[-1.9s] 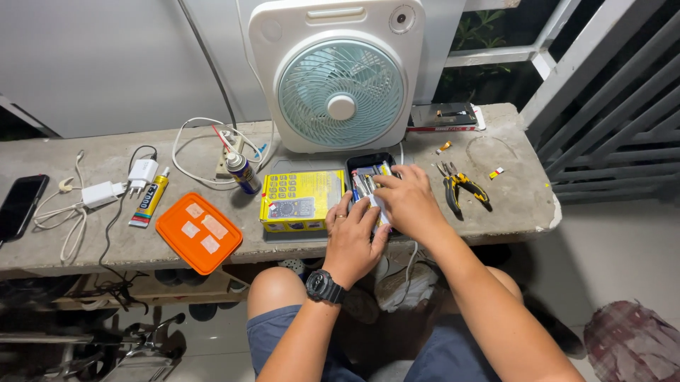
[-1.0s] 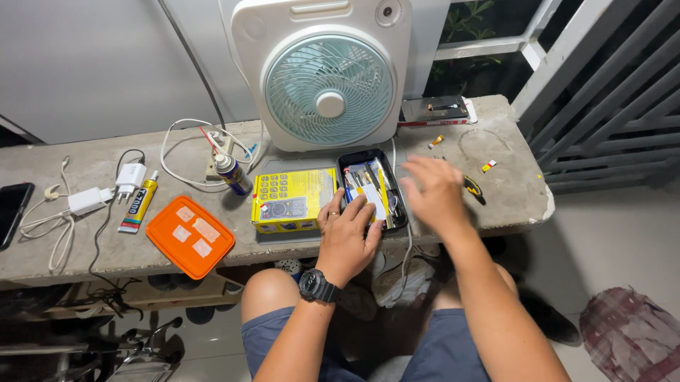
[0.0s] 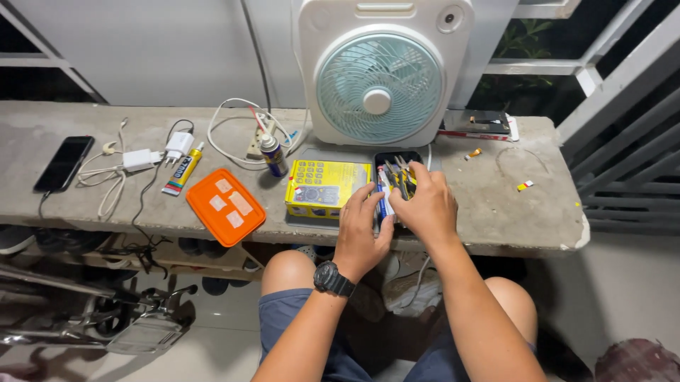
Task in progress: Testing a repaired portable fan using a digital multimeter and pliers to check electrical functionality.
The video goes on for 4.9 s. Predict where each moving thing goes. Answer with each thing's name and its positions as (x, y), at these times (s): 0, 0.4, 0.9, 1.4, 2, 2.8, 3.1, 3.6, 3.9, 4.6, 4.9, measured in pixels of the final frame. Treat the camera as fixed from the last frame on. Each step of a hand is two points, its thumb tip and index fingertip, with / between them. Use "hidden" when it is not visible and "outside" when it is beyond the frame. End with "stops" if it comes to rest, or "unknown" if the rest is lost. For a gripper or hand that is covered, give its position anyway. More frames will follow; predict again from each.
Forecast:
yellow and black pliers: (402, 178) (387, 175) (392, 184) (397, 176) (400, 179) (390, 197) (390, 197) (390, 197) hidden hidden hidden
orange plastic lid: (225, 207) (225, 207) (225, 207) (225, 207) (225, 207) (223, 203) (229, 205) (251, 186) (388, 193) (415, 183) (406, 188)
left hand: (390, 217)/(383, 192) (383, 220)/(378, 197) (384, 222)/(383, 201) (380, 220)/(386, 194) (390, 215)/(394, 189) (247, 222)/(234, 219) (227, 229)/(223, 236) (250, 231)/(255, 228) (365, 233)/(371, 233) (387, 219)/(379, 219) (391, 215)/(383, 216)
right hand: (396, 193)/(411, 168) (384, 189)/(404, 165) (401, 195)/(415, 184) (387, 209)/(399, 186) (393, 213)/(394, 188) (331, 233)/(331, 214) (311, 247)/(306, 232) (311, 223)/(301, 205) (401, 205)/(361, 192) (440, 179)/(443, 166) (434, 181)/(435, 171)

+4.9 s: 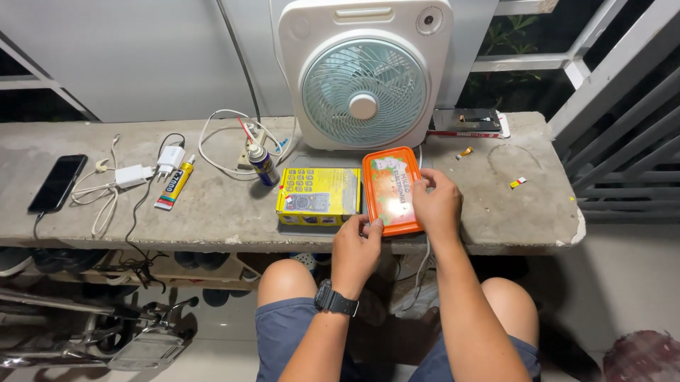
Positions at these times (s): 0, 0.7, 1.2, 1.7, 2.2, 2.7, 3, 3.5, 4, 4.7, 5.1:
orange plastic lid: (394, 191) (394, 200) (394, 201) (397, 200) (398, 202) (423, 203) (483, 194) (490, 195) (492, 191) (488, 191) (487, 189)
black plastic tool container: hidden hidden hidden hidden (397, 205) (424, 209) (484, 200) (491, 200) (493, 194) (487, 196) (487, 195)
left hand: (378, 219)/(370, 220) (379, 231)/(374, 230) (376, 232)/(375, 241) (379, 233)/(376, 244) (376, 207)/(370, 220) (394, 190)/(386, 210) (456, 150)/(446, 165) (463, 159)/(455, 167) (468, 141)/(465, 154) (465, 141)/(462, 152) (446, 172)/(442, 172)
right hand: (421, 182)/(422, 172) (421, 191)/(420, 191) (423, 220)/(421, 216) (426, 221)/(424, 221) (414, 170)/(411, 179) (446, 173)/(444, 180) (511, 168)/(509, 176) (508, 167)/(507, 177) (500, 142)/(497, 158) (509, 169)/(510, 189) (506, 160)/(517, 166)

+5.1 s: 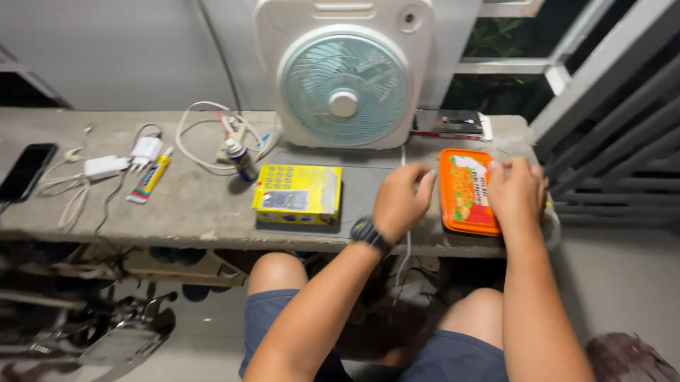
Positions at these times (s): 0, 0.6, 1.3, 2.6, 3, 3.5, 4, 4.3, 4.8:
orange plastic lid: (471, 192) (465, 175) stops
yellow multimeter box: (299, 194) (307, 196) (481, 192) (509, 180) stops
yellow glue tube: (150, 177) (150, 177) (150, 177) (150, 177) (150, 177) (153, 167) (322, 241) (399, 232) (450, 196)
left hand: (430, 174)/(427, 174) (270, 237)/(274, 233) (434, 208)/(446, 201) (286, 260)/(292, 255) (200, 206)/(199, 198) (159, 178)/(147, 168) (326, 255)/(324, 234) (372, 264)/(375, 248) (387, 277)/(392, 271)
right hand: (491, 164)/(501, 170) (326, 234)/(321, 182) (438, 226)/(517, 203) (365, 213)/(362, 211) (364, 217)/(361, 216) (307, 231)/(304, 234) (324, 267)/(321, 234) (400, 255)/(403, 222) (446, 215)/(444, 203)

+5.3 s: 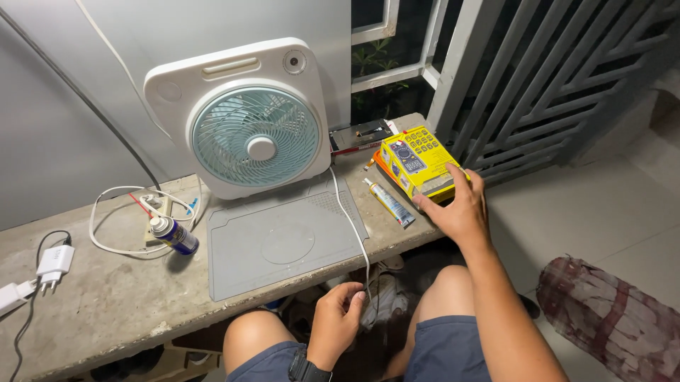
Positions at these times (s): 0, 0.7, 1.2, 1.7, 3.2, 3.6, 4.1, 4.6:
yellow multimeter box: (423, 163) (411, 170) stops
small yellow and white battery: hidden hidden hidden (405, 122) (305, 295) (302, 297) (302, 297) hidden
left hand: (361, 294)/(363, 287) (362, 293)/(363, 288) (365, 295)/(368, 291) (363, 296)/(365, 292) (298, 299)/(303, 298) (295, 301)/(297, 294) (300, 301)/(296, 292) (206, 285)/(208, 281)
right hand: (418, 198)/(451, 165) (414, 130)/(404, 120) (403, 128)/(402, 133) (403, 119)/(410, 121) (310, 291)/(300, 292) (308, 292)/(300, 293) (305, 294)/(299, 291) (293, 306)/(297, 309)

